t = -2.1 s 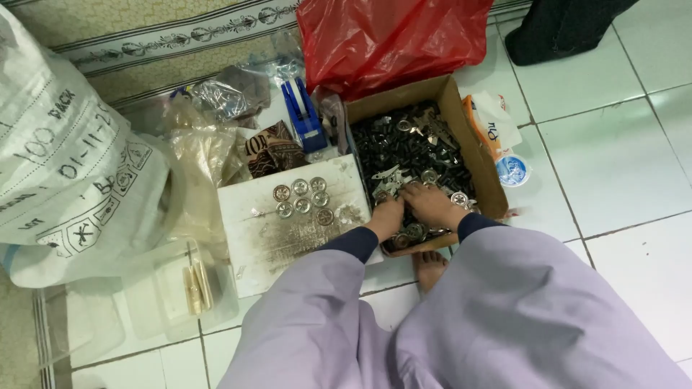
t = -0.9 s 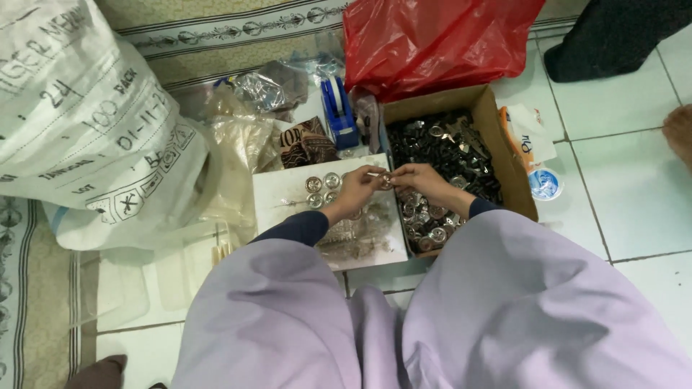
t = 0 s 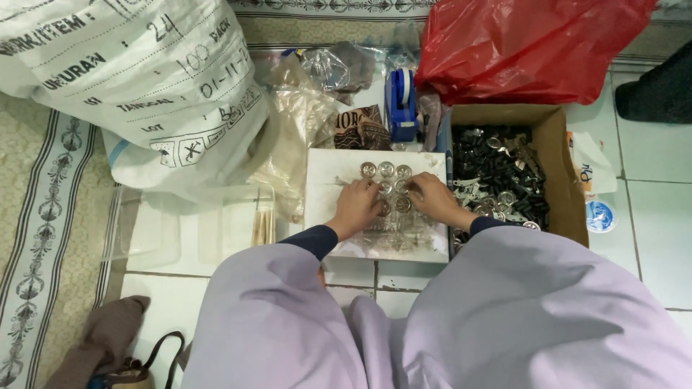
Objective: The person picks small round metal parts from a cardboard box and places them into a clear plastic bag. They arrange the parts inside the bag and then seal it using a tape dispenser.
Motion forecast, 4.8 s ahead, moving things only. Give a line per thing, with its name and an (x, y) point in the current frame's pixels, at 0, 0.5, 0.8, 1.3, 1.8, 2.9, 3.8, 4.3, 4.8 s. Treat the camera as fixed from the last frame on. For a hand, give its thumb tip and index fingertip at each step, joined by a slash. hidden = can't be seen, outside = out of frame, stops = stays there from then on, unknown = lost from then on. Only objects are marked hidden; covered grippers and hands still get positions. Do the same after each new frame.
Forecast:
left hand: (378, 202)/(381, 190) (381, 212)/(384, 183) (379, 211)/(384, 183) (382, 211)/(388, 180) (380, 213)/(387, 182) (464, 229)/(470, 209) (463, 215)/(462, 213) (480, 197)/(477, 192) (476, 191)/(473, 188)
right hand: (408, 194)/(407, 185) (399, 205)/(397, 183) (400, 205)/(398, 184) (400, 206)/(397, 183) (400, 206)/(396, 184) (491, 238)/(487, 212) (481, 224)/(473, 209) (492, 196)/(494, 189) (497, 196)/(494, 192)

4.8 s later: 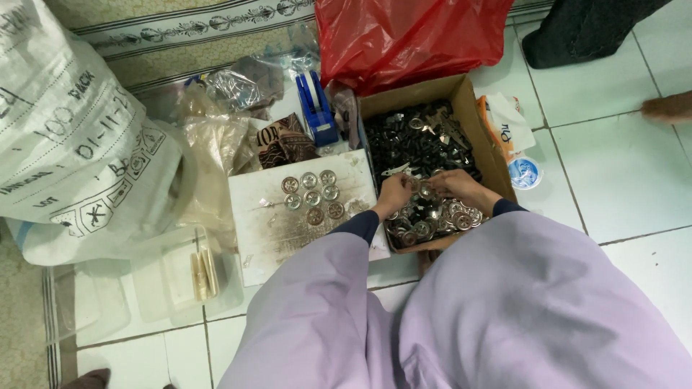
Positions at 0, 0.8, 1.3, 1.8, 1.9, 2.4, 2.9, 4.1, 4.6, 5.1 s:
small round metal wheel: (423, 188) (374, 180) (301, 222) hidden hidden hidden hidden (305, 218) stops
left hand: (409, 182)/(408, 178) (375, 183)/(374, 177) (295, 225)/(295, 217) (296, 219)/(292, 204) (296, 217)/(292, 201) (304, 226)/(303, 203) (306, 227)/(303, 201) (426, 216)/(428, 186) (415, 205)/(418, 197) (419, 189)/(415, 177)
right hand: (427, 184)/(425, 179) (377, 180)/(375, 179) (330, 211)/(327, 201) (320, 229)/(313, 217) (322, 224)/(314, 209) (331, 227)/(317, 213) (337, 229)/(315, 213) (437, 225)/(427, 198) (432, 216)/(428, 195) (427, 189)/(430, 190)

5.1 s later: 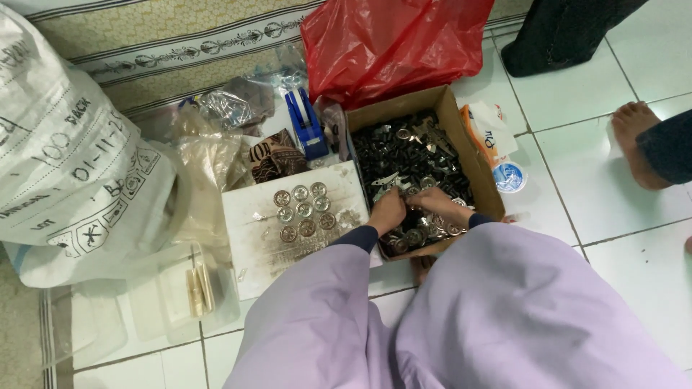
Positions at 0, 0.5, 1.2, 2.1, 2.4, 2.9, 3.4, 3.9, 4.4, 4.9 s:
small round metal wheel: hidden (410, 187) (420, 178) (357, 185) (311, 192) (273, 224) hidden hidden hidden hidden
left hand: (399, 203)/(396, 191) (408, 186)/(405, 186) (406, 178)/(405, 174) (356, 184)/(355, 180) (304, 194)/(304, 189) (267, 226)/(266, 221) (271, 219)/(267, 210) (205, 218)/(190, 211) (207, 224)/(197, 218) (189, 211)/(186, 201)
right hand: (406, 202)/(411, 203) (407, 190)/(414, 185) (422, 178)/(428, 176) (360, 190)/(362, 187) (313, 196)/(314, 193) (292, 210)/(290, 199) (282, 222)/(281, 207) (222, 227)/(215, 209) (212, 224)/(210, 204) (201, 237)/(191, 204)

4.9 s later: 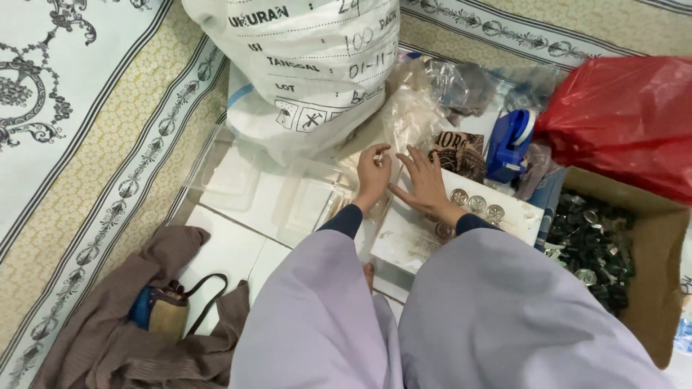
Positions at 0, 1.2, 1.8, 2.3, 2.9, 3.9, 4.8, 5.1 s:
clear plastic bag: (387, 157) (485, 199) (516, 188) (506, 189) (478, 233) (471, 243) (471, 235) (476, 234)
stack of yellowish clear plastic bags: (398, 128) (408, 145) (408, 140) (415, 158) stops
left hand: (386, 155)/(387, 145) (464, 200)/(441, 158) (397, 149)/(389, 144) (472, 187)/(473, 141) (482, 220)/(477, 220) (503, 226)/(494, 233) (484, 209)/(479, 226) (494, 213)/(490, 213)
right hand: (386, 184)/(396, 152) (508, 196)/(499, 198) (573, 175)/(543, 169) (556, 177)/(533, 174) (517, 208)/(530, 187) (489, 237)/(486, 223) (492, 222)/(498, 209) (495, 216)/(502, 206)

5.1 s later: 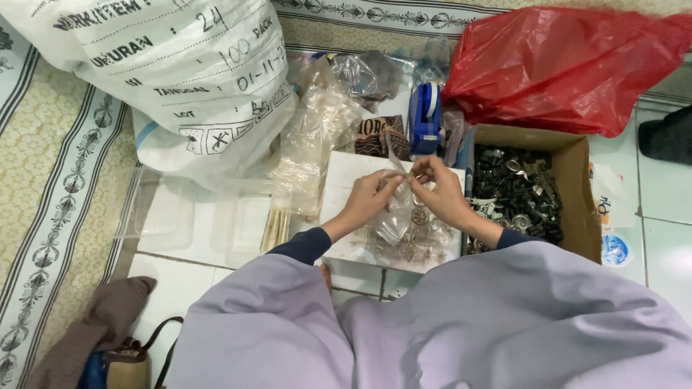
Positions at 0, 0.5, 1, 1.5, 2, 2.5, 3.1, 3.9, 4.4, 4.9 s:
clear plastic bag: (396, 201) (398, 195) (398, 197) (404, 203) (394, 180) (380, 195) (382, 203) (383, 209) (388, 204) (396, 210)
left hand: (401, 177)/(403, 178) (410, 203)/(405, 171) (414, 207)/(411, 170) (409, 185)/(411, 186) (382, 165)/(384, 183) (383, 175)/(387, 179) (387, 183)/(391, 184) (384, 188)/(387, 193) (386, 193)/(392, 186) (399, 221)/(398, 189)
right hand: (410, 180)/(413, 169) (414, 186)/(417, 173) (413, 186)/(421, 170) (419, 200)/(418, 181) (408, 210)/(410, 209) (450, 180)/(451, 166) (457, 175)/(456, 164) (445, 224)/(438, 211) (418, 190)/(408, 201) (410, 209)/(401, 204)

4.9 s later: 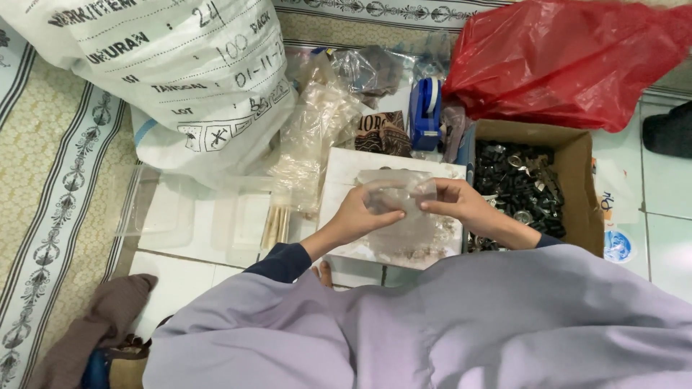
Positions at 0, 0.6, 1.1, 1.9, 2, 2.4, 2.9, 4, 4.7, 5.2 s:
clear plastic bag: (402, 205) (409, 209) (401, 199) (387, 184) (385, 180) (388, 188) (394, 202) (393, 208) (397, 201) (395, 190)
left hand: (405, 217)/(404, 184) (411, 224)/(405, 205) (407, 209)/(404, 181) (401, 202)/(398, 185) (399, 204)/(395, 186) (402, 210)/(397, 190) (402, 206)/(396, 181) (400, 207)/(394, 181) (399, 211)/(396, 179) (397, 209)/(394, 185)
right hand: (416, 205)/(407, 199) (424, 199)/(415, 197) (404, 207)/(414, 195) (405, 197)/(405, 197) (405, 197)/(403, 197) (404, 196)/(403, 196) (407, 202)/(404, 192) (404, 202)/(403, 200) (409, 195)/(402, 195) (402, 199)/(401, 195)

